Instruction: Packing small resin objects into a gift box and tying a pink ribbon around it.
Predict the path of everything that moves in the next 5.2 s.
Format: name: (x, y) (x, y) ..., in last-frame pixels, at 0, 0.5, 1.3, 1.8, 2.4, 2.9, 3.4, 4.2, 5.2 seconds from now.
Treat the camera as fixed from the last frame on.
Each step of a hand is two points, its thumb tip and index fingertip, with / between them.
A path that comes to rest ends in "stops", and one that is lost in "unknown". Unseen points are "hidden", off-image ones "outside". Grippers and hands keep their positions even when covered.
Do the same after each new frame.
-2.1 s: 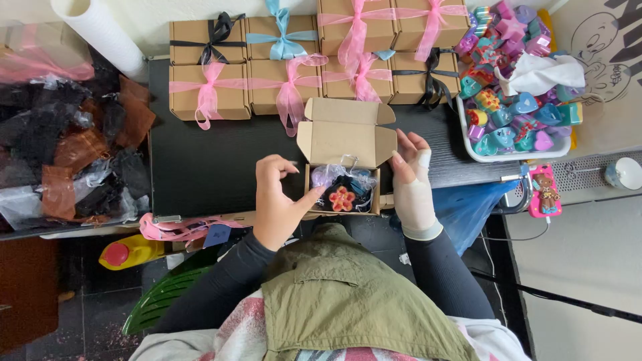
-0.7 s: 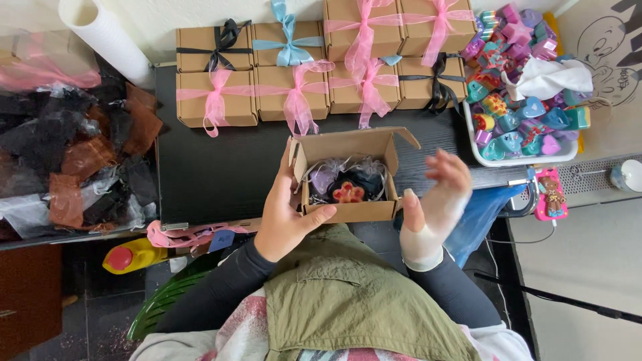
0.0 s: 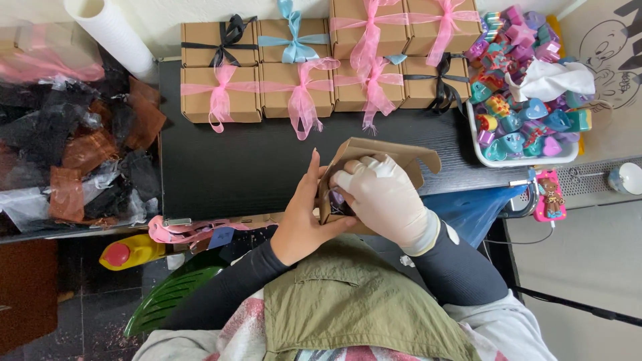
small brown cardboard gift box: (359, 189) (352, 191) (354, 195) (357, 204) (357, 197) (343, 197) (334, 167) (338, 151) (338, 151)
sheer pink ribbon: hidden hidden hidden hidden hidden hidden hidden (171, 244) (188, 232)
left hand: (352, 225)/(313, 150) (333, 208)/(315, 156) (334, 214)/(311, 153) (342, 241)/(333, 184) (340, 226)/(307, 157) (321, 212)/(316, 201) (314, 204)/(323, 194) (163, 242)/(137, 247) (157, 232)/(145, 240)
right hand: (342, 192)/(338, 181) (413, 211)/(408, 200) (380, 254)/(389, 168) (397, 241)/(396, 190) (375, 224)/(424, 150) (363, 220)/(371, 206) (346, 197)/(337, 180) (336, 175)/(341, 162) (335, 178)/(338, 158)

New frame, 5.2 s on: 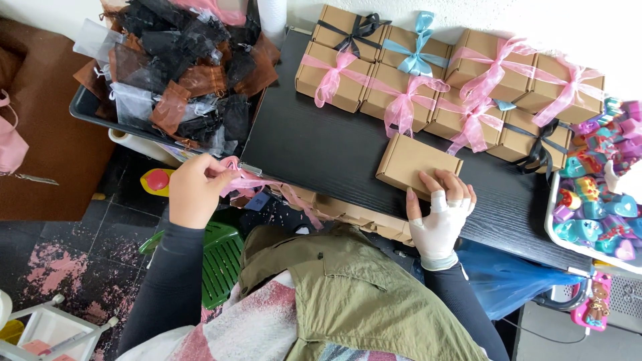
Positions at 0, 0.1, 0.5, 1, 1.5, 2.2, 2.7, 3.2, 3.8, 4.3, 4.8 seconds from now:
small brown cardboard gift box: (418, 167) (418, 167) (418, 167) (418, 167) (418, 167) (418, 167) (418, 167) (418, 167) (418, 167) (402, 183) (396, 244)
sheer pink ribbon: (259, 183) (261, 183) (262, 181) (272, 205) (286, 227) (384, 254) (455, 236) (411, 230) (359, 223) (364, 223) (396, 216)
left hand: (236, 171)/(223, 173) (235, 162)/(225, 166) (223, 146)/(212, 153) (214, 164)/(211, 156) (242, 228)/(258, 232) (336, 241)/(356, 235) (325, 206)/(321, 206) (317, 191)/(331, 193) (324, 218)/(336, 218) (376, 186)/(386, 190) (393, 218)/(411, 190)
right hand: (409, 193)/(423, 176) (409, 193)/(423, 177) (410, 192)/(422, 177) (409, 193)/(421, 178) (403, 212)/(410, 201) (431, 284)/(423, 279) (592, 292)/(584, 284) (507, 289)/(500, 288) (435, 214)/(470, 160) (397, 225)/(458, 185) (417, 230)/(399, 207)

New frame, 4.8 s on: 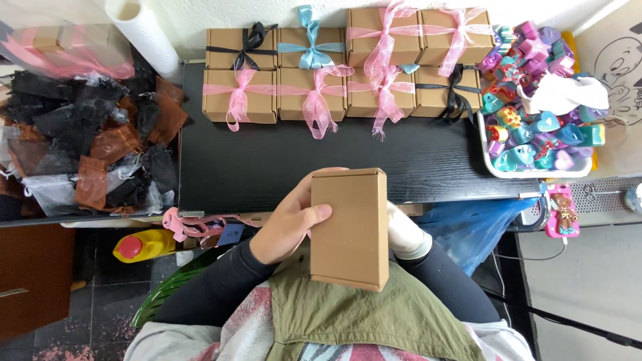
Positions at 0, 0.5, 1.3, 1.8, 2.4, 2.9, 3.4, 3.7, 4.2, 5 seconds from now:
small brown cardboard gift box: (348, 228) (317, 183) (315, 185) (315, 185) (315, 185) (315, 185) (330, 186) (328, 185) (348, 190) (371, 191)
sheer pink ribbon: (341, 201) (368, 183) (342, 183) (371, 172) (388, 173) (395, 190) (367, 182) (359, 210) (366, 209) (352, 194)
left hand: (328, 207)/(341, 173) (306, 171)/(294, 140) (358, 191)/(340, 116) (363, 222)/(357, 137) (343, 224)/(362, 160) (346, 220)/(357, 168) (365, 187)/(365, 143) (359, 189)/(365, 147) (360, 174)/(348, 131) (338, 190)/(346, 147)
right hand: (361, 207)/(344, 190) (398, 184)/(398, 198) (353, 204)/(356, 155) (390, 149)/(368, 148) (437, 147)/(436, 182) (468, 201)/(472, 143) (308, 287)/(277, 266) (366, 164)/(365, 166) (363, 159)/(350, 144) (382, 190)/(392, 193)

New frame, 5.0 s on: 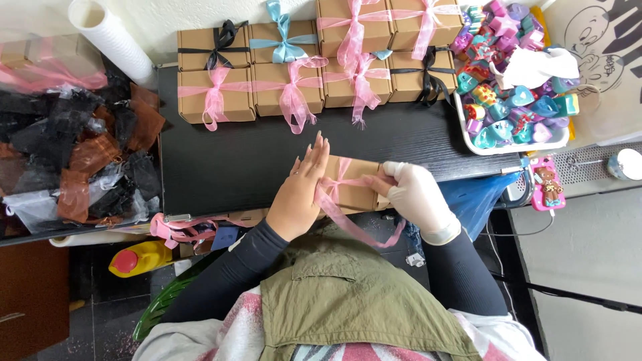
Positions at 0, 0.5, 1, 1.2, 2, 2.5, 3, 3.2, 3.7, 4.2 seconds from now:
small brown cardboard gift box: (351, 183) (353, 191) (347, 200) (355, 202) (419, 171) (365, 184) (329, 190) (324, 189) (326, 170) (328, 171)
sheer pink ribbon: (336, 188) (341, 194) (342, 203) (350, 205) (392, 187) (373, 189) (329, 197) (325, 195) (327, 170) (330, 166)
left hand: (323, 185)/(325, 141) (325, 188)/(327, 145) (301, 187)/(308, 151) (287, 184)/(299, 163) (342, 227)/(352, 232) (315, 196)/(329, 176) (314, 193)/(307, 166) (312, 189)/(304, 163) (314, 168)/(288, 131) (320, 165)/(293, 135)
right hand: (365, 181)/(376, 183) (368, 204)/(370, 214) (380, 201)/(377, 218) (391, 202)/(386, 215) (361, 207)/(358, 195) (410, 185)/(383, 194) (363, 194)/(354, 190) (359, 193)/(376, 203) (356, 168)/(366, 180) (362, 152)/(359, 173)

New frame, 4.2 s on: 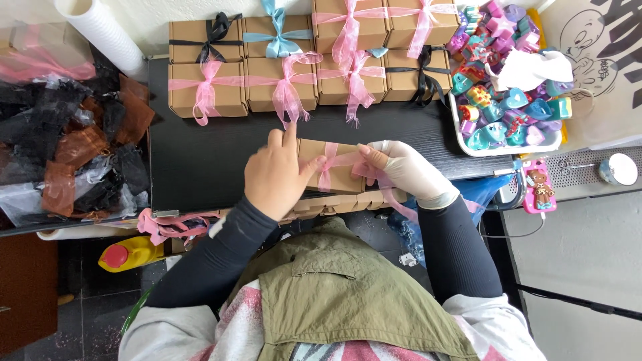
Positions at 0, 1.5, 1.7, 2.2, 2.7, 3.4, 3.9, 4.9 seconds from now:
small brown cardboard gift box: (330, 166) (336, 167) (337, 165) (348, 175) (347, 168) (349, 169) (348, 168) (330, 168)
sheer pink ribbon: (331, 161) (336, 155) (337, 155) (345, 160) (347, 153) (354, 162) (355, 165) (328, 169)
left hand: (322, 160)/(294, 129) (335, 167)/(324, 156) (331, 170)/(324, 159) (346, 176)/(332, 174) (341, 164)/(335, 167) (344, 161)/(335, 165) (357, 180)/(338, 155) (309, 179)/(295, 185)
right hand: (364, 148)/(360, 169) (372, 151)/(362, 173) (376, 152)/(369, 169) (352, 110)/(364, 114) (352, 187)/(356, 172) (368, 223)/(372, 217) (382, 181)/(387, 179) (357, 162)/(360, 147)

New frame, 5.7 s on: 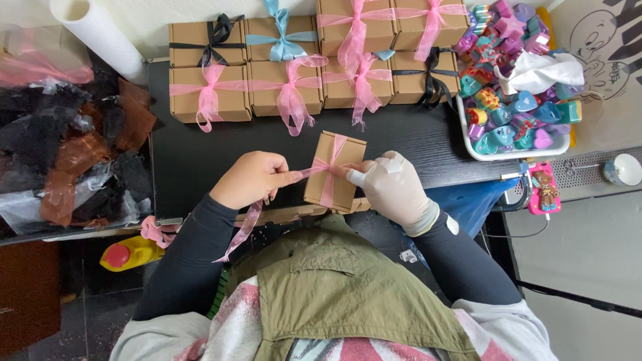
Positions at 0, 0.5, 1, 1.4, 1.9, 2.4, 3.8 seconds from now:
small brown cardboard gift box: (335, 171) (334, 171) (335, 169) (336, 169) (335, 176) (329, 174) (330, 185)
left hand: (300, 176)/(282, 188) (309, 201)/(319, 184) (329, 171)/(349, 153) (333, 173)/(324, 169) (333, 178)/(331, 164) (330, 177)/(323, 126) (331, 184)/(324, 139)
right hand: (361, 179)/(339, 167) (362, 179)/(338, 168) (366, 177)/(346, 167) (367, 176)/(350, 165) (362, 168)/(380, 175) (328, 186)/(331, 185) (337, 203)/(348, 167)

